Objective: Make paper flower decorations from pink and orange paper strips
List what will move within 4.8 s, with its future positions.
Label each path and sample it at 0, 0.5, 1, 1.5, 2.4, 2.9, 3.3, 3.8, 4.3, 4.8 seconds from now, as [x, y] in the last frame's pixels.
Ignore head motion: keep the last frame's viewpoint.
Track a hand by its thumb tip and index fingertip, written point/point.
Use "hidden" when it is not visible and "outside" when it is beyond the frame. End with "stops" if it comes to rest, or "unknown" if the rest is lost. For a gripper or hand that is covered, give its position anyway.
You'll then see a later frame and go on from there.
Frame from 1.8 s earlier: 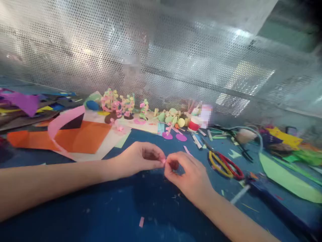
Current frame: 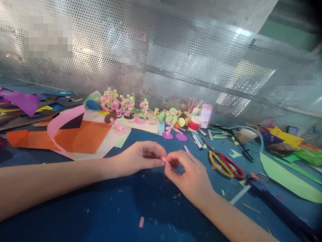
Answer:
left hand: [164, 164]/[167, 159] [164, 161]/[166, 157] [164, 165]/[166, 161] [163, 160]/[164, 156] [163, 158]/[163, 155] [163, 158]/[163, 154] [164, 161]/[164, 157] [164, 158]/[166, 156] [164, 165]/[167, 161] [163, 158]/[164, 154]
right hand: [171, 162]/[168, 164] [170, 160]/[168, 161] [170, 163]/[168, 164] [172, 160]/[168, 159] [169, 160]/[166, 158] [170, 159]/[167, 156] [171, 162]/[167, 162] [171, 159]/[168, 158] [172, 164]/[168, 166] [171, 160]/[168, 160]

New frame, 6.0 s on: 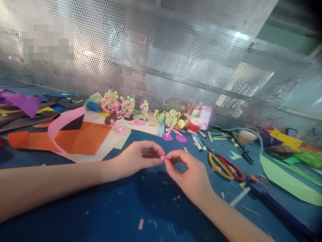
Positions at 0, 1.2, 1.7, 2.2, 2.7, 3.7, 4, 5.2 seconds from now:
small pink paper flower: [163, 158] [164, 161] [165, 158] [163, 159] [162, 159] [174, 151] [173, 152] [193, 140]
paper flower stem on purple round base: [169, 132] [169, 132] [169, 132] [169, 132] [169, 132] [169, 132] [171, 126] [171, 144]
left hand: [163, 162]/[164, 157] [163, 164]/[165, 161] [162, 158]/[164, 157] [161, 159]/[162, 159] [161, 158]/[162, 158] [179, 119]/[175, 119] [180, 112]/[178, 112] [182, 133]/[183, 133]
right hand: [169, 161]/[167, 160] [171, 164]/[169, 164] [169, 161]/[167, 159] [168, 161]/[166, 162] [167, 161]/[165, 163] [172, 154]/[173, 154] [172, 155]/[172, 154] [192, 143]/[193, 142]

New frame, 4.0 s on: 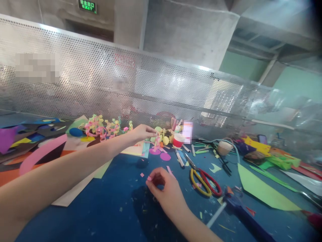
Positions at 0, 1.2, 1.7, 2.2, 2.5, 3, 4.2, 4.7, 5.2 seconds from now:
small pink paper flower: [149, 179] [167, 165] [164, 190] stops
paper flower stem on purple round base: [156, 145] [158, 164] [158, 166] [158, 167] [157, 163] [162, 172] [161, 169] [155, 164] [152, 167]
dark blue hot glue gun: [240, 211] [240, 211] [240, 211] [242, 209] [255, 197] [200, 172] [214, 174] [248, 204] [247, 217]
left hand: [159, 136]/[158, 135] [159, 157]/[162, 156] [158, 157]/[160, 157] [161, 163]/[161, 161] [162, 158]/[163, 158] [167, 161]/[166, 160] [164, 158]/[164, 158] [157, 157]/[155, 156] [156, 159]/[153, 157]
right hand: [150, 181]/[150, 180] [168, 167]/[170, 165] [185, 185]/[184, 181] [249, 222]/[243, 205] [251, 202]/[256, 192] [197, 174]/[192, 193] [208, 174]/[205, 191] [248, 212]/[248, 205] [169, 186]/[168, 180]

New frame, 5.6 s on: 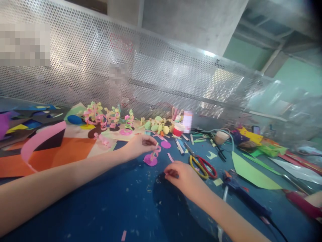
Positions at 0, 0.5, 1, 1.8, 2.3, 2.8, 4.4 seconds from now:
small pink paper flower: [166, 175] [168, 147] [167, 145] [169, 176] stops
paper flower stem on purple round base: [153, 155] [161, 157] [161, 159] [156, 157] [156, 158] [156, 157] [149, 161]
dark blue hot glue gun: [240, 194] [240, 194] [240, 194] [240, 194] [240, 194] [242, 192] [211, 169]
left hand: [158, 148]/[157, 146] [165, 149]/[163, 148] [166, 148]/[163, 147] [159, 148]/[158, 145] [164, 154]/[159, 150] [161, 145]/[162, 147] [156, 154]/[153, 153]
right hand: [167, 176]/[164, 175] [170, 148]/[169, 147] [171, 147]/[172, 147] [205, 170]/[205, 169] [247, 200]/[254, 201] [244, 198]/[247, 189] [209, 184]/[210, 189]

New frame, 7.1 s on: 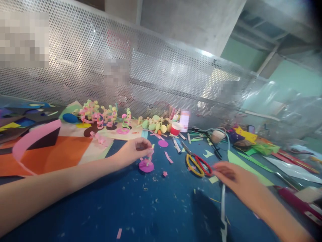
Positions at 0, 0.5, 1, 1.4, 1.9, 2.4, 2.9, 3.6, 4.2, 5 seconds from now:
small pink paper flower: [165, 174] [163, 165] [163, 152] [161, 153] [160, 155] [160, 158] [160, 158] [153, 143] [152, 142] [155, 132]
paper flower stem on purple round base: [148, 160] [148, 162] [152, 167] [152, 168] [151, 170] [150, 173] [150, 174] [152, 162] [150, 160] [153, 144]
dark blue hot glue gun: [237, 181] [232, 188] stops
left hand: [153, 151]/[151, 150] [153, 152]/[152, 153] [158, 155]/[160, 156] [158, 156]/[160, 157] [157, 159]/[160, 160] [159, 161]/[161, 164] [158, 161]/[160, 163] [154, 146]/[154, 150] [150, 143]/[153, 142] [144, 148]/[148, 145]
right hand: [215, 173]/[213, 171] [163, 168]/[162, 166] [165, 156]/[167, 154] [164, 155]/[165, 153] [161, 158]/[159, 149] [162, 161]/[159, 158] [161, 160]/[160, 159] [169, 147]/[166, 148] [154, 168]/[155, 166] [156, 153]/[155, 152]

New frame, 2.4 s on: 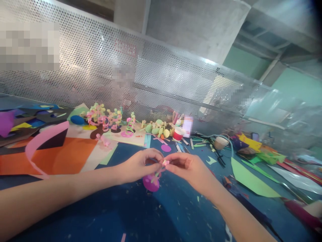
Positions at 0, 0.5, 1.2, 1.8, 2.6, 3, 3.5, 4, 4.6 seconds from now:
small pink paper flower: [166, 163] [165, 163] [158, 147] [157, 146] [160, 136] [161, 136] [156, 138] [162, 138] [162, 135]
paper flower stem on purple round base: [155, 177] [155, 178] [157, 167] [155, 164] [157, 148] [158, 147] [157, 153] [159, 151] [158, 150]
left hand: [164, 166]/[165, 169] [163, 166]/[165, 168] [159, 151]/[159, 154] [155, 148]/[158, 146] [148, 152]/[152, 149] [150, 154]/[151, 149] [151, 158]/[153, 157] [153, 156]/[158, 153] [151, 151]/[154, 155]
right hand: [167, 166]/[164, 163] [167, 165]/[165, 164] [174, 152]/[170, 153] [159, 172]/[159, 170] [161, 158]/[160, 156] [161, 159]/[160, 158] [163, 159]/[164, 160] stops

